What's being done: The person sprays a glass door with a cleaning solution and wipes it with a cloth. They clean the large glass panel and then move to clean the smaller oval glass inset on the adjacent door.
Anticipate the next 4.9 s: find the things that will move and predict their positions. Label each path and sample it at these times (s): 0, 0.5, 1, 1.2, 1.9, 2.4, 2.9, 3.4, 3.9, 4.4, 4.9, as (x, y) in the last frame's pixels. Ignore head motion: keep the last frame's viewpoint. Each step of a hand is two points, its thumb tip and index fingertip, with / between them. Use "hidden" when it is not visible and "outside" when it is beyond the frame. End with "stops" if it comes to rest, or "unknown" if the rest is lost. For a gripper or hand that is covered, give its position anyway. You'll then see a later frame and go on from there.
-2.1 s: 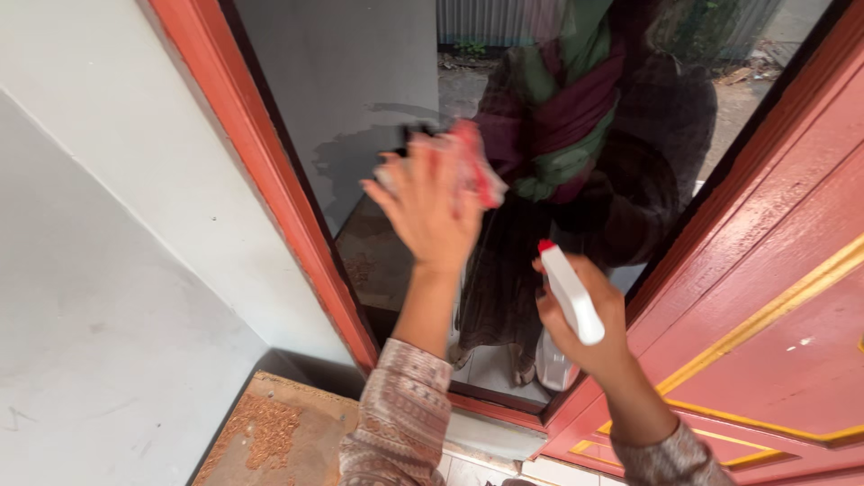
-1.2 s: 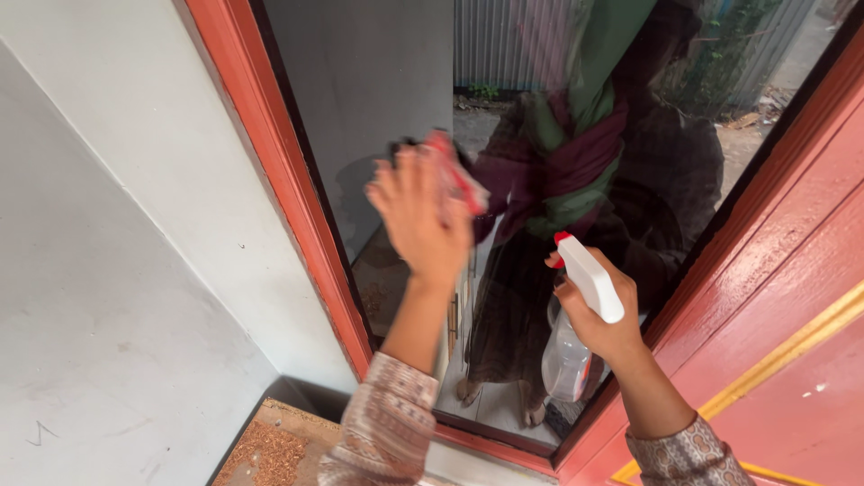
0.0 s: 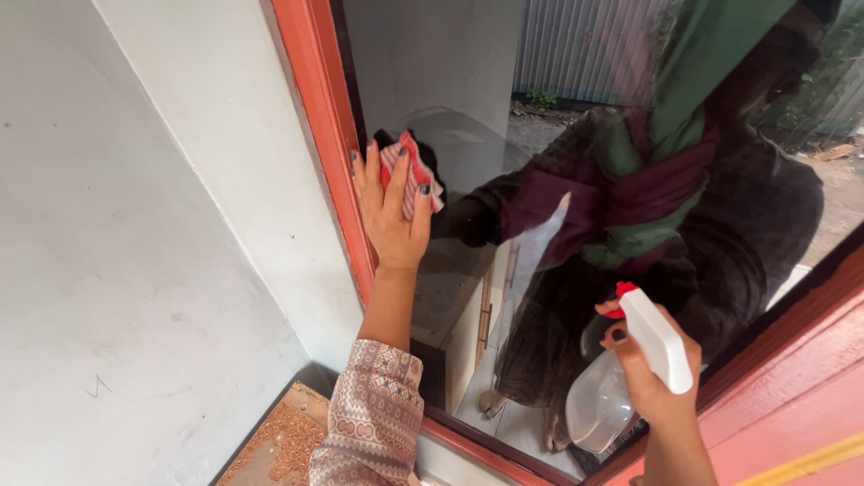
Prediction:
red and white striped cloth: (405, 178) (425, 262) (488, 227) (540, 267) (404, 147) (502, 204) (546, 160) (472, 156) outside outside outside
clear spray bottle with white and red trigger head: (624, 371) (607, 392) (615, 390) (617, 390) (588, 383) (604, 385) (608, 355) (580, 291) (633, 176) (710, 39) (661, 46)
left hand: (421, 188)/(402, 154) (443, 266)/(420, 240) (519, 238)/(493, 202) (580, 282)/(558, 240) (434, 146)/(400, 113) (543, 222)/(518, 179) (587, 181)/(578, 129) (499, 177)/(482, 144) outside outside outside
right hand: (624, 342)/(618, 304) (596, 354)/(596, 320) (605, 352)/(604, 321) (613, 354)/(609, 323) (576, 343)/(572, 308) (595, 351)/(593, 314) (597, 317)/(594, 284) (565, 248)/(560, 222) (635, 83)/(618, 27) outside outside

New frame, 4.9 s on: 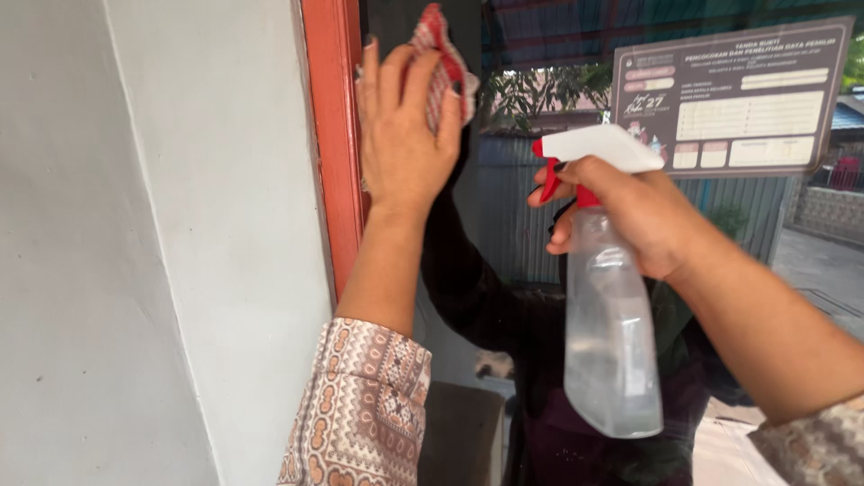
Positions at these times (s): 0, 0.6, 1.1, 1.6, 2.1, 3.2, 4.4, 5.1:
red and white striped cloth: (425, 78) (428, 256) (445, 166) (416, 75) (426, 243) (423, 98) (516, 204) (780, 278)
clear spray bottle with white and red trigger head: (606, 281) (588, 277) (594, 281) (602, 281) (591, 277) (609, 277) (787, 363) outside
left hand: (454, 93)/(434, 53) (450, 278)/(428, 236) (475, 183)/(458, 137) (432, 91)/(405, 49) (448, 261)/(428, 220) (447, 115)/(420, 66) (555, 215)/(536, 172) (846, 292)/(846, 247)
right hand: (570, 169)/(546, 176) (553, 171)/(531, 176) (558, 175)/(537, 175) (568, 175)/(544, 184) (557, 177)/(537, 179) (578, 172)/(546, 179) (789, 252)/(734, 234) outside

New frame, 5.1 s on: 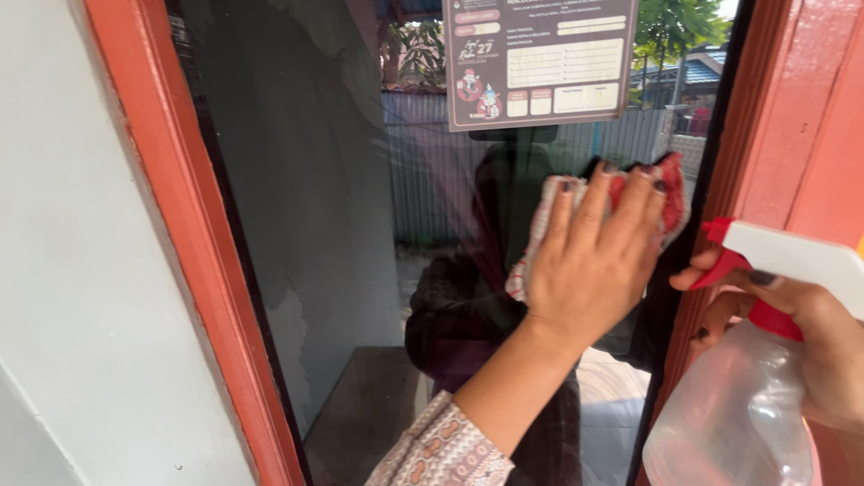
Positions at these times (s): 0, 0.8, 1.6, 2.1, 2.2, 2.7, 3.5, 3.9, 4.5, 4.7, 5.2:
red and white striped cloth: (602, 221) (520, 253) (326, 282) (470, 284) (510, 279) (603, 315) (367, 253) (337, 308) (472, 343) (524, 339) (592, 368)
clear spray bottle with white and red trigger head: (756, 371) (701, 462) outside outside outside outside (579, 483) outside outside outside outside
left hand: (651, 230)/(651, 188) (559, 269)/(555, 232) (354, 287)/(332, 258) (509, 292)/(496, 257) (549, 288)/(537, 251) (645, 323)/(645, 296) (399, 266)/(379, 234) (364, 313)/(345, 288) (506, 354)/(500, 325) (560, 346)/(559, 316) (639, 372)/(637, 346)
right hand: (769, 284)/(706, 257) (701, 444)/(675, 385) (577, 466)/(563, 426) (645, 477)/(625, 425) (663, 473)/(645, 422) (685, 472)/(667, 440) (565, 457)/(556, 420) (568, 470)/(554, 434) (633, 475)/(623, 435) (677, 481)/(668, 441) outside/(701, 457)

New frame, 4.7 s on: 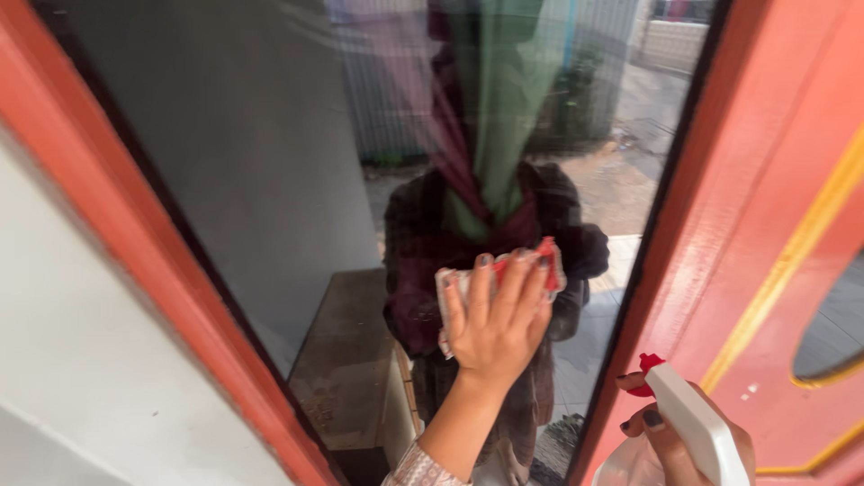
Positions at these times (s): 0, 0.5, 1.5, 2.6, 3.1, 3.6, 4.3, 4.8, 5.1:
red and white striped cloth: (501, 288) (573, 309) (326, 335) (416, 428) (463, 470) (456, 442) (442, 434) (446, 455) (475, 472)
clear spray bottle with white and red trigger head: (664, 443) (692, 452) (586, 447) (513, 390) (482, 397) (458, 400) (421, 391) (409, 413) (395, 430)
left hand: (540, 291)/(538, 260) (621, 309)/(621, 285) (366, 335)/(341, 312) (387, 410)/(419, 406) (473, 440)/(448, 363) (465, 405)/(446, 371) (432, 386)/(415, 367) (418, 407)/(392, 392) (410, 423)/(392, 402)
right hand: (657, 415)/(648, 374) (691, 418)/(679, 383) (581, 419)/(573, 383) (502, 359)/(500, 346) (459, 369)/(453, 343) (437, 373)/(436, 344) (464, 452)/(454, 424) (450, 482)/(444, 443) (492, 460)/(470, 437)

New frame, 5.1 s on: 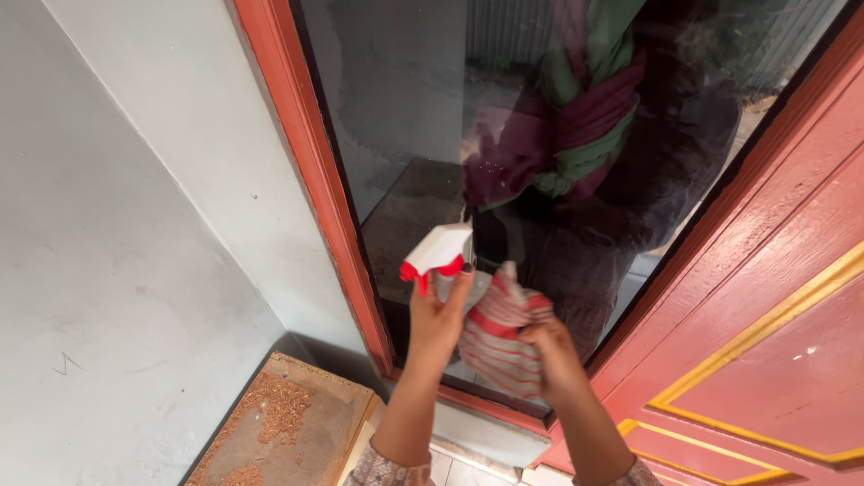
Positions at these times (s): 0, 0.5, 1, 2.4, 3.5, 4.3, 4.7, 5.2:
red and white striped cloth: (505, 337) (557, 323) (536, 326) (583, 292) (510, 230) (686, 246) (684, 302) (635, 305)
clear spray bottle with white and red trigger head: (451, 275) (443, 337) (469, 355) (509, 314) (430, 328) (459, 343) (473, 357) (477, 357)
left hand: (466, 272)/(454, 255) (467, 321)/(457, 303) (500, 340)/(496, 322) (536, 302)/(526, 298) (447, 309)/(439, 296) (484, 342)/(477, 322) (494, 355)/(488, 338) (491, 349)/(492, 333)
right hand: (523, 333)/(510, 311) (570, 312)/(564, 296) (557, 321)/(540, 313) (614, 319)/(646, 323) (470, 240)/(455, 216) (660, 251)/(683, 224) (656, 305)/(691, 291) (606, 307)/(615, 287)

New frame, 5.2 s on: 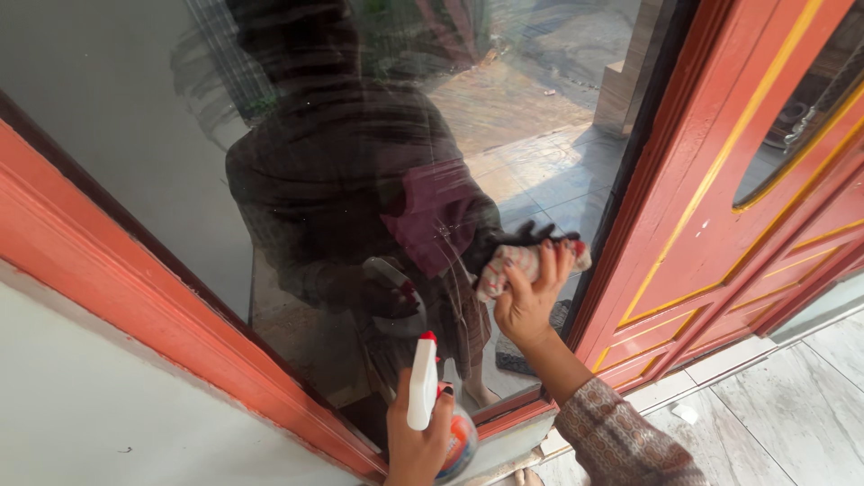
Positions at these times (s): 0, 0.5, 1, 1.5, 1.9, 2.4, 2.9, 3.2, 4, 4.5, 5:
red and white striped cloth: (532, 267) (566, 164) (567, 249) (538, 298) (542, 256) (490, 242) (489, 310) (500, 268) (423, 294) (461, 299) (365, 245)
clear spray bottle with white and red trigger head: (437, 412) (443, 425) (440, 420) (432, 425) (417, 431) (410, 434) (410, 433) (404, 435) (379, 444) (372, 453) (337, 474)
left hand: (445, 394)/(436, 377) (455, 404)/(444, 371) (453, 406)/(422, 357) (445, 411)/(424, 369) (430, 417)/(406, 374) (421, 416)/(394, 376) (421, 417)/(393, 376) (416, 418)/(385, 378) (389, 428)/(352, 390) (383, 436)/(345, 398) (348, 455)/(307, 423)
right hand: (511, 282)/(508, 263) (540, 179)/(545, 143) (547, 263)/(565, 236) (521, 313)/(525, 297) (526, 266)/(538, 245) (465, 259)/(459, 240) (467, 333)/(455, 323) (484, 279)/(478, 265) (391, 319)/(372, 313) (435, 316)/(423, 310) (339, 266)/(312, 245)

